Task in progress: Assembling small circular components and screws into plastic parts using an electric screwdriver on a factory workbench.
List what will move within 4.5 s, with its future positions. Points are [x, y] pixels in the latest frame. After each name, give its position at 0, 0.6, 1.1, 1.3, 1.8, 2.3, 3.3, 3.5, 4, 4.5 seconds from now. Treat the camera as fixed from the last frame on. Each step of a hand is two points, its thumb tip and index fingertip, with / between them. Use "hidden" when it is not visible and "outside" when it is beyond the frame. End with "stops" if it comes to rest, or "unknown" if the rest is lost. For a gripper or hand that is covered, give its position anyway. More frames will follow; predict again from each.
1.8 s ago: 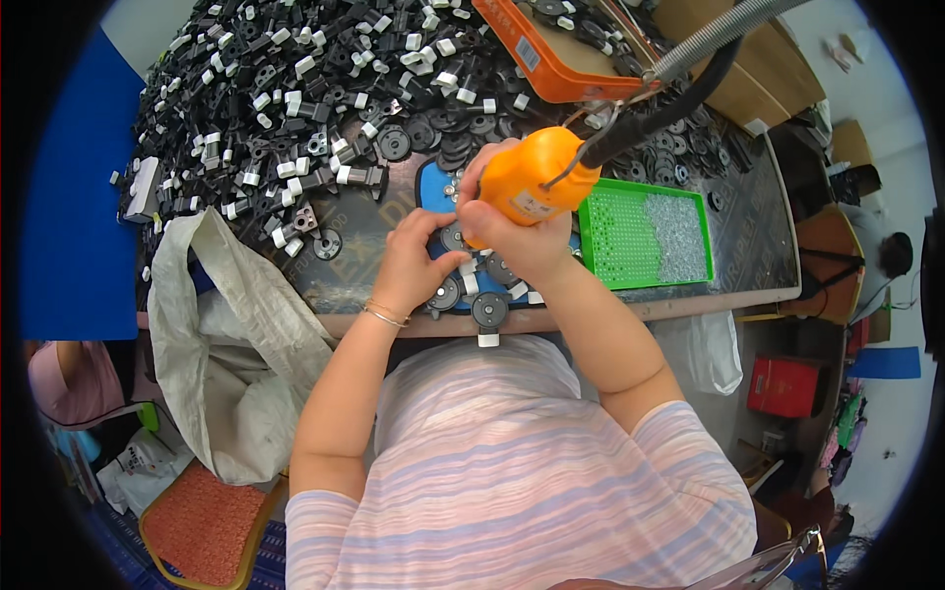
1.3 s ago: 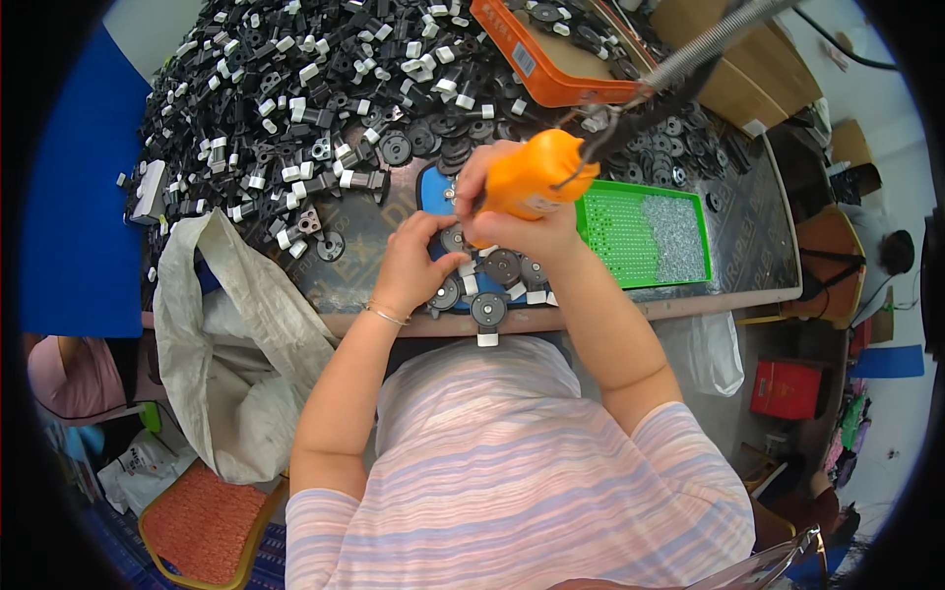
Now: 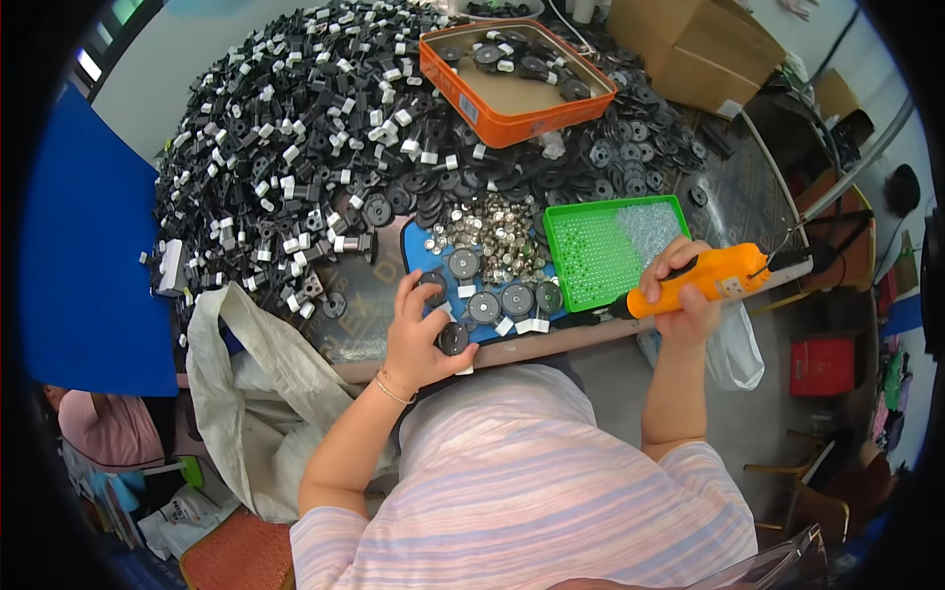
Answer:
orange electric screwdriver: [703, 279] [717, 290] [718, 287] [714, 299] [712, 302] [722, 305] [715, 317] [720, 316] [732, 311] [729, 295]
assembled black wheel with white tip: [452, 339] [510, 31] hidden hidden hidden hidden hidden hidden hidden hidden
assembled black wheel with white tip: [464, 265] [464, 265] [470, 225] [473, 207] [482, 159] hidden hidden hidden hidden hidden
assembled black wheel with white tip: [484, 308] [484, 308] [484, 308] [483, 309] [506, 166] hidden hidden hidden hidden hidden
assembled black wheel with white tip: [517, 301] [517, 301] [517, 301] [517, 301] [517, 301] [523, 309] [547, 131] [489, 61] hidden hidden
assembled black wheel with white tip: [548, 298] [548, 298] [548, 298] [548, 298] [548, 298] [545, 303] [566, 116] [502, 51] hidden hidden
left hand: [468, 345]/[443, 328] [533, 35]/[481, 20] [506, 346]/[508, 260] [506, 331]/[496, 275] [522, 187]/[493, 125] [542, 327]/[535, 287] [528, 134]/[526, 110] [469, 64]/[434, 29] [444, 133]/[415, 92] [362, 248]/[371, 223]
right hand: [686, 292]/[676, 261] [700, 296]/[691, 266] [696, 306]/[690, 273] [691, 318]/[684, 284] [688, 316]/[684, 284] [708, 322]/[703, 291] [712, 322]/[707, 289] [714, 318]/[710, 288] [721, 321]/[723, 292] [719, 310]/[719, 280]

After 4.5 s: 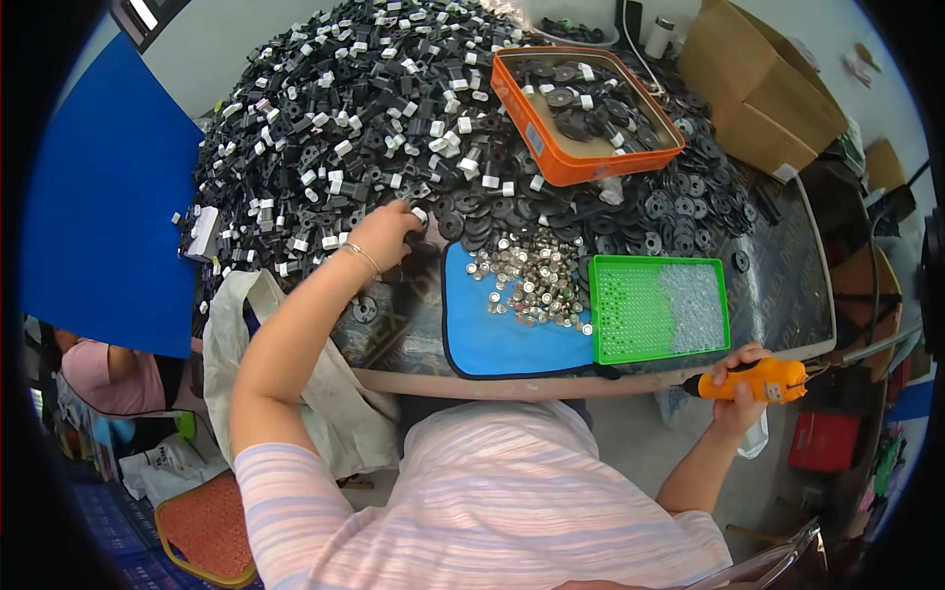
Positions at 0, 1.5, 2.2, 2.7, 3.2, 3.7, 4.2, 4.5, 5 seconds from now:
orange electric screwdriver: [753, 382] [768, 383] [759, 309] [724, 272] stops
handful of black brackets with white tips: hidden [437, 126] [404, 240] [452, 335] [434, 320] [434, 320] hidden hidden hidden
black bracket with white tip: hidden hidden hidden hidden hidden hidden [431, 338] [417, 341] [482, 349]
black bracket with white tip: hidden hidden hidden hidden [483, 307] [493, 304] [489, 320] [485, 336] [485, 336]
black bracket with white tip: hidden hidden hidden hidden [453, 351] [453, 351] [452, 352] [459, 365] [502, 310]
left hand: [403, 254]/[416, 231] [465, 172]/[457, 116] [429, 268]/[389, 196] [453, 361]/[433, 293] [435, 311]/[383, 272] [408, 350]/[381, 313] [424, 351]/[419, 331] [406, 363]/[398, 342] [472, 374]/[460, 369]
right hand: [739, 387]/[746, 356] [733, 369]/[750, 346] [704, 318]/[732, 287] [527, 383]/[531, 353] [494, 341]/[494, 323] [516, 314]/[503, 283] [506, 351]/[479, 336] [485, 371]/[473, 357] [504, 332]/[516, 311]

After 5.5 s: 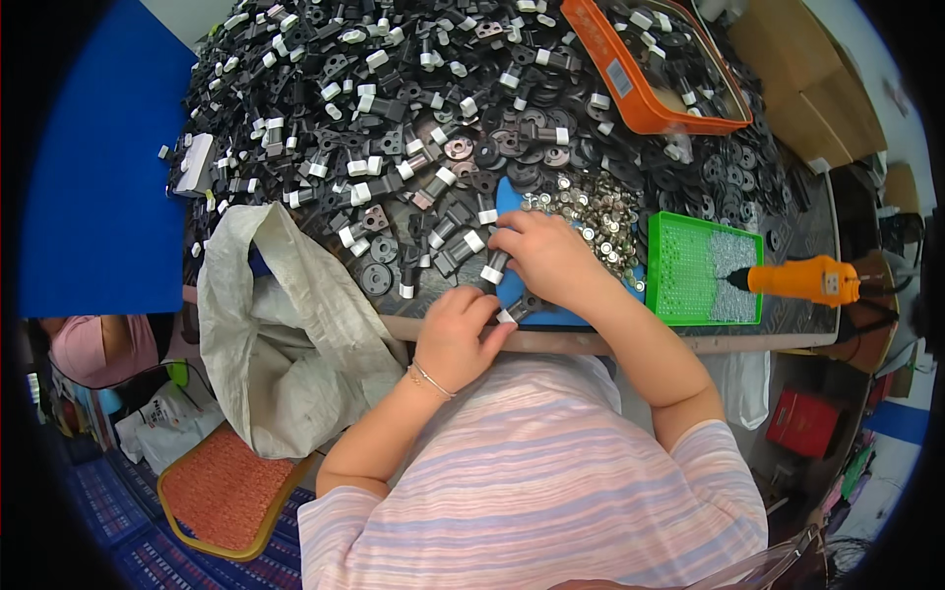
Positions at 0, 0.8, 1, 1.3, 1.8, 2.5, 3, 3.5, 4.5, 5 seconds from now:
black bracket with white tip: [458, 251] [443, 257] [427, 262] [471, 281] [490, 237] [527, 226] [538, 227] stops
black bracket with white tip: hidden hidden hidden hidden hidden hidden [418, 236] [443, 290] [466, 302] [467, 296]
black bracket with white tip: hidden hidden hidden hidden hidden [483, 192] [476, 197] [476, 186] [626, 316] [625, 306]
left hand: [506, 327]/[496, 303] [445, 271]/[439, 239] [438, 268]/[425, 235] [467, 291]/[460, 274] [486, 269]/[481, 238] [458, 235]/[451, 206] [436, 254]/[413, 229] [452, 310]/[460, 285] [449, 311]/[455, 274] [450, 316]/[448, 288]
right hand: [515, 265]/[500, 244] [530, 267]/[525, 253] [530, 268]/[527, 257] [544, 266]/[536, 240] [549, 259]/[547, 216] [525, 224]/[520, 205] [484, 204]/[472, 168] [480, 209]/[478, 168] [641, 325]/[635, 319] [645, 314]/[641, 305]

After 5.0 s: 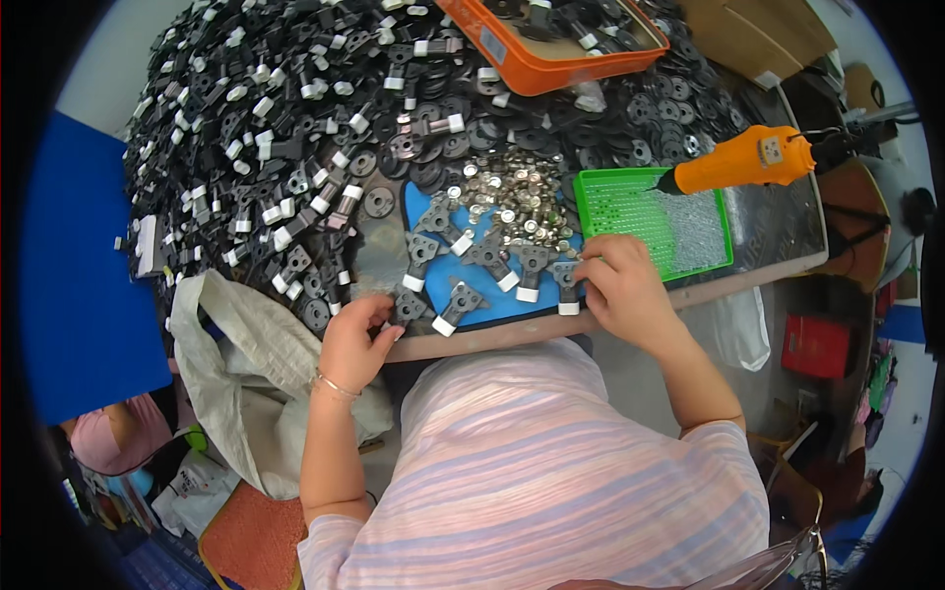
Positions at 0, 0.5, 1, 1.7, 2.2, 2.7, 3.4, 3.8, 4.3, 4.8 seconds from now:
orange electric screwdriver: [743, 161] [743, 161] [770, 212] [838, 269] [749, 276] [716, 205] [725, 194] stops
left hand: [397, 332]/[388, 306] [389, 338]/[386, 307] [465, 302]/[467, 262] [670, 216]/[678, 211] [510, 201]/[519, 184] [517, 282]/[520, 240] [530, 300]/[514, 273] [525, 303]/[514, 267] [499, 299]/[494, 272] [491, 303]/[485, 282]
right hand: [594, 285]/[586, 277] [608, 289]/[608, 282] [720, 234]/[772, 177] [805, 250]/[828, 214] [701, 297]/[703, 240] [659, 212]/[693, 161] [575, 297]/[572, 256] [558, 249]/[556, 250] [554, 256]/[547, 253] [543, 281]/[529, 269]

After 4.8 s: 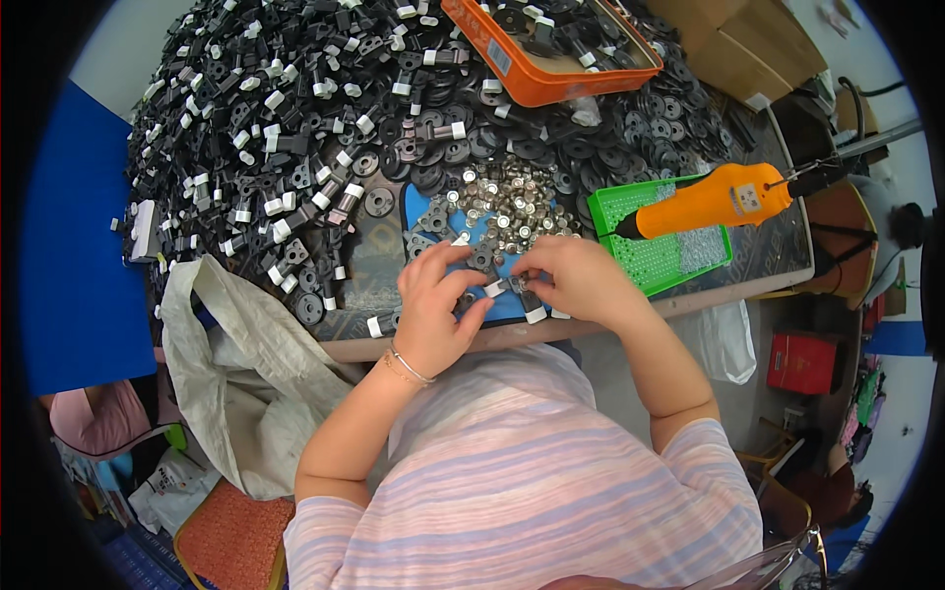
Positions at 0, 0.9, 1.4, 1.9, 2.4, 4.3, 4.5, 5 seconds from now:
left hand: [485, 305]/[480, 283] [460, 308]/[451, 289] [437, 313]/[426, 297] [437, 313]/[426, 297] [430, 315]/[417, 300] [374, 323]/[367, 316] stops
right hand: [536, 285]/[523, 273] [536, 288]/[522, 259] [490, 255]/[489, 224] [491, 220]/[485, 199] [460, 216]/[465, 202] [433, 249]/[428, 228] [432, 249]/[427, 231] [436, 254]/[430, 237]

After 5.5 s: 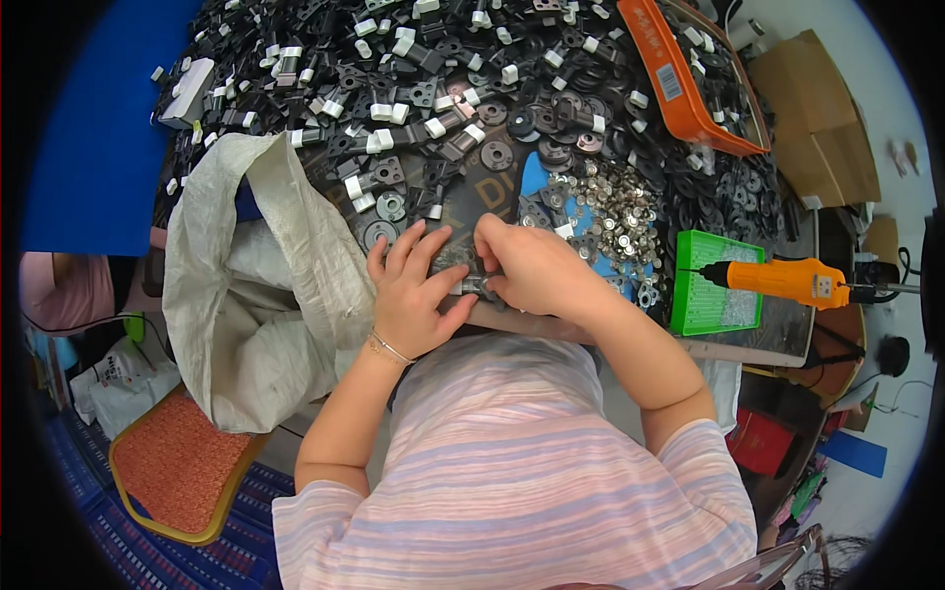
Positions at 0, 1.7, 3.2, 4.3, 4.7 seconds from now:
right hand: [494, 281]/[492, 252] [559, 282]/[563, 253] [585, 212]/[565, 180] [565, 223]/[573, 179] [548, 224]/[571, 179]

